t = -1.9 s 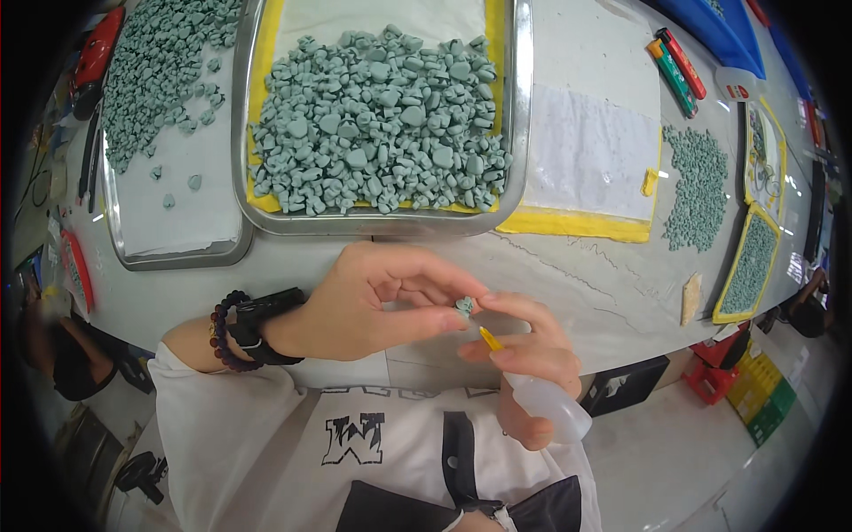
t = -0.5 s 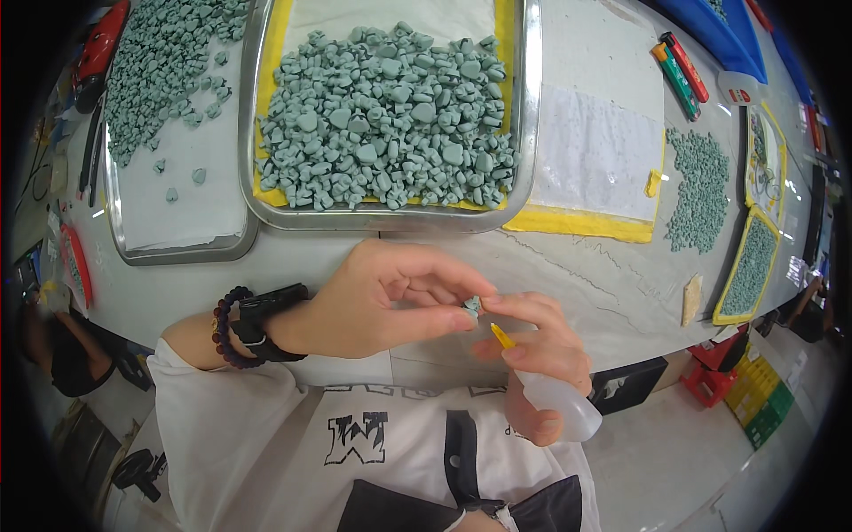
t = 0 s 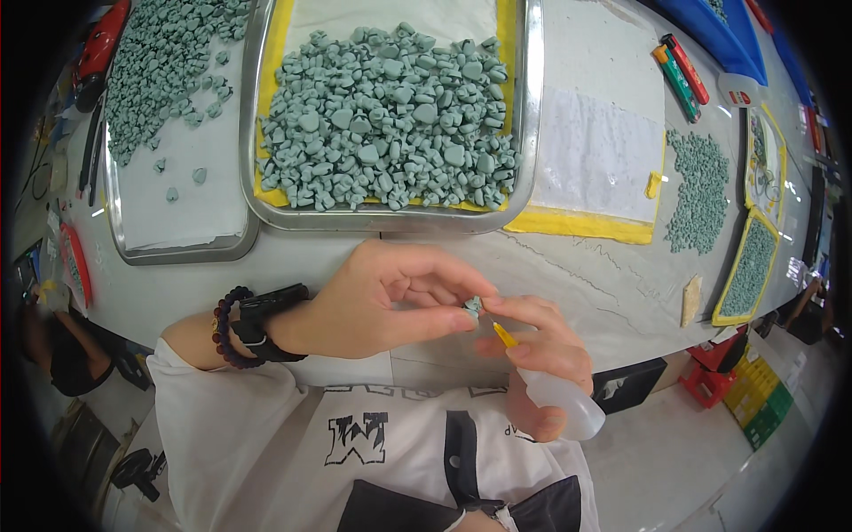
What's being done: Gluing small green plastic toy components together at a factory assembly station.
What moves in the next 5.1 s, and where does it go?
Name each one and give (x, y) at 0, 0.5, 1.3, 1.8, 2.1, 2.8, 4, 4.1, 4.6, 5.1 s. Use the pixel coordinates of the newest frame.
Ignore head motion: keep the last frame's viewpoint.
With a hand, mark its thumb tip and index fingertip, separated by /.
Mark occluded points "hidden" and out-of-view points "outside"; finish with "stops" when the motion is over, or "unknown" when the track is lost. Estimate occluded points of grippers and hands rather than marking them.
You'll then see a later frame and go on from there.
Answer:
clear glue bottle with yellow nozzle: (556, 398) (552, 395) (556, 270) stops
tiny green plastic part: hidden hidden hidden (664, 238) (638, 253) (468, 308) (469, 302) (467, 300) hidden hidden
left hand: (456, 322)/(485, 293) (458, 322)/(484, 293) (441, 317)/(467, 290) (439, 318)/(468, 288) (440, 321)/(468, 289) (441, 319)/(481, 285) (441, 316)/(467, 287) (442, 314)/(464, 286) (442, 318)/(464, 291) (445, 327)/(464, 301)
right hand: (550, 421)/(509, 351) (546, 424)/(509, 350) (670, 274)/(679, 265) (669, 252)/(675, 245) (636, 267)/(650, 259) (480, 323)/(483, 309) (489, 316)/(490, 306) (482, 312)/(488, 302) (485, 313)/(483, 304) (480, 321)/(487, 314)

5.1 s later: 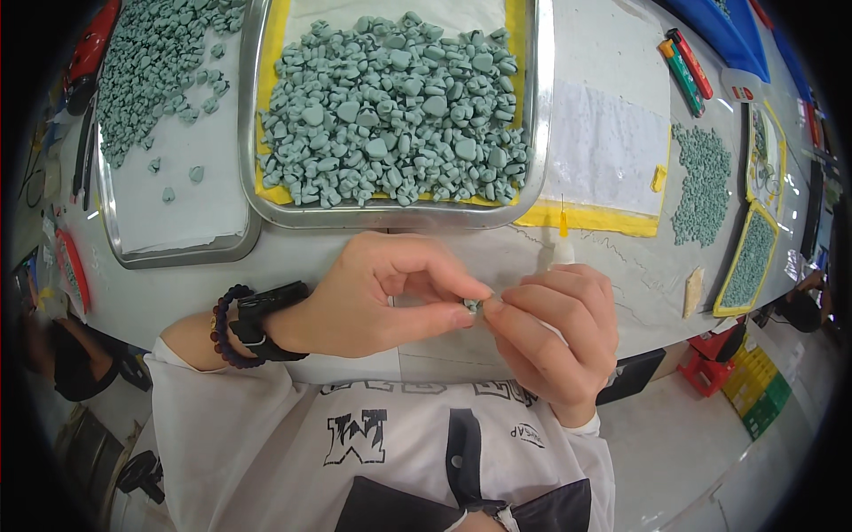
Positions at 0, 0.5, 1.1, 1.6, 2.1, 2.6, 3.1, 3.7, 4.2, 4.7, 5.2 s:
green plastic toy body: (471, 305) (475, 320) (477, 326) (472, 325) (474, 330) (479, 326) (472, 322) (472, 311) (462, 309) (472, 302) (467, 300)
left hand: (455, 323)/(475, 297) (454, 337)/(477, 312) (454, 338)/(487, 315) (455, 334)/(479, 317) (453, 348)/(479, 321) (454, 345)/(487, 315) (451, 336)/(481, 311) (449, 324)/(480, 306) (444, 318)/(468, 301) (447, 312)/(466, 292) (444, 308)/(465, 295)
right hand: (490, 316)/(499, 310) (489, 331)/(498, 325) (490, 334)/(500, 325) (488, 336)/(494, 322) (493, 341)/(494, 335) (496, 332)/(501, 330) (493, 326)/(494, 325) (491, 313)/(497, 312) (486, 324)/(485, 312) (485, 323)/(498, 311) (482, 313)/(486, 300)

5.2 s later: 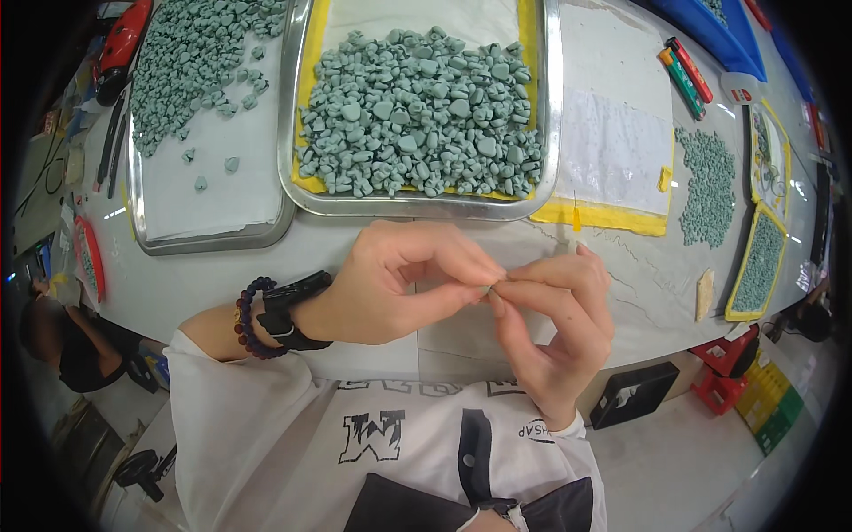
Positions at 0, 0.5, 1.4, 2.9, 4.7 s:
clear glue bottle with yellow nozzle: (572, 245) (572, 245) (572, 245) (608, 373) (583, 368)
green plastic toy body: (487, 289) (494, 307) (489, 326) (491, 281) (496, 289)
left hand: (465, 298)/(487, 281) (473, 317)/(498, 286) (454, 330)/(477, 329) (477, 297)/(510, 270) (476, 306)/(502, 270)
right hand: (501, 303)/(506, 287) (504, 323)/(516, 309) (495, 331)/(504, 322) (536, 424)/(595, 344) (579, 397)/(534, 320)

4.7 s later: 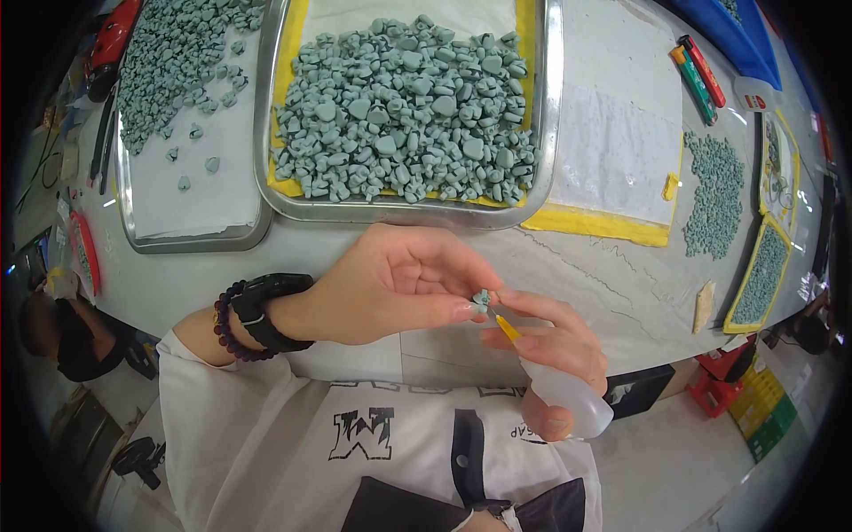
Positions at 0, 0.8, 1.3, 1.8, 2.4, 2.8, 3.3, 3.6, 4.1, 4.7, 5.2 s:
clear glue bottle with yellow nozzle: (564, 395) (568, 397) (570, 398) (571, 395) (565, 397) (584, 359) (602, 276) stops

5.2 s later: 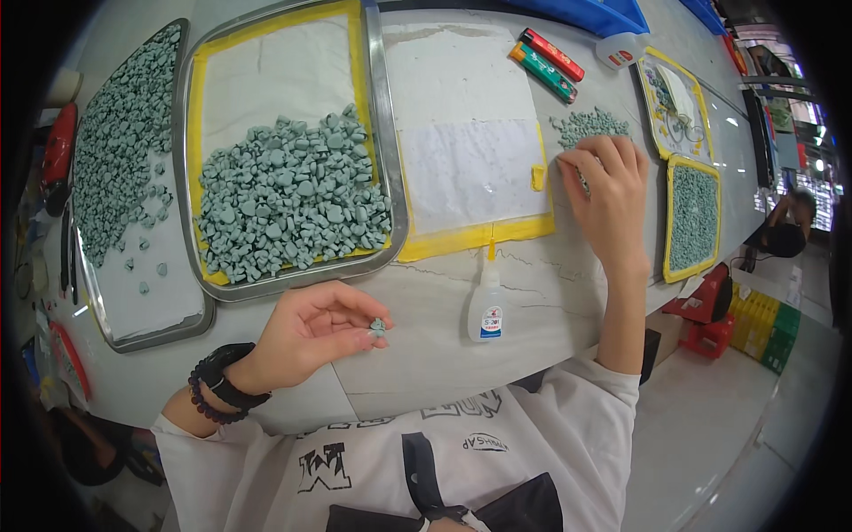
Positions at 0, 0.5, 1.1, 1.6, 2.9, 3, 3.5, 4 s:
green plastic toy body: (377, 327) (386, 364) (387, 378) (384, 332) (382, 338) (382, 335) (385, 334) hidden
tiny green plastic part: (558, 157) (504, 229) (401, 356) (393, 356) (384, 339) (383, 337) (384, 337) hidden
left hand: (363, 339)/(380, 313) (372, 364)/(397, 326) (369, 387)/(405, 352) (364, 353)/(383, 317) (363, 350)/(379, 332) (363, 350)/(378, 330) (360, 343)/(378, 329) (306, 342)/(324, 332)
right hand: (572, 165)/(572, 156) (443, 340)/(425, 331) (413, 362)/(407, 345) (394, 360)/(401, 350) (398, 344)/(393, 337) (398, 343)/(392, 335) (401, 345)/(395, 332) (396, 357)/(390, 344)

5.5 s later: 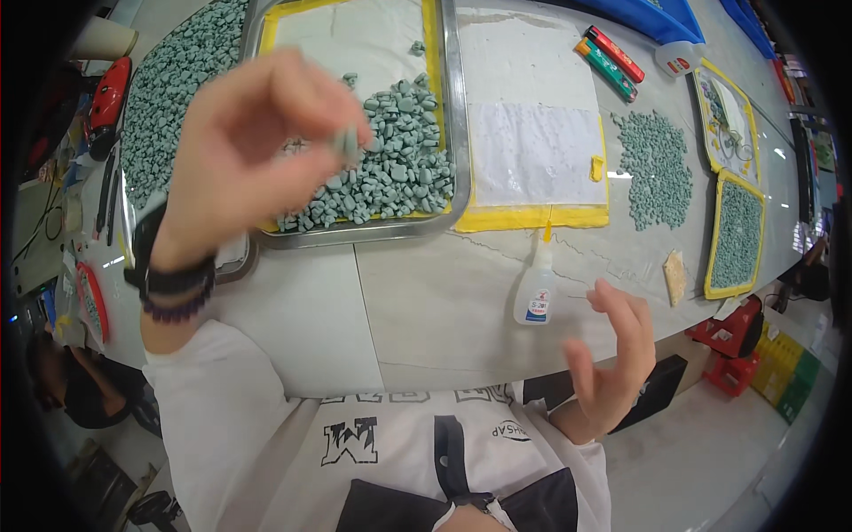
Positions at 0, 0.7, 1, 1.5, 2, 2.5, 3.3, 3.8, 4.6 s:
clear glue bottle with yellow nozzle: (537, 289) (454, 379) (452, 381) (467, 380) (511, 386) (514, 363) stops
green plastic toy body: (349, 144) (419, 326) (425, 328) (432, 326) (426, 299) (431, 294) stops
left hand: (334, 158)/(334, 145) (409, 344)/(411, 322) (407, 343)/(412, 322) (416, 326)/(444, 298) (411, 301)/(433, 286) (416, 305)/(437, 280) stops
right hand: (552, 330)/(584, 288) (423, 374)/(417, 359) (420, 365)/(417, 356) (430, 361)/(435, 354) (490, 440)/(491, 358) (540, 407)/(484, 324) (512, 383)/(470, 324) (506, 378)/(469, 325) (506, 398)/(472, 324)

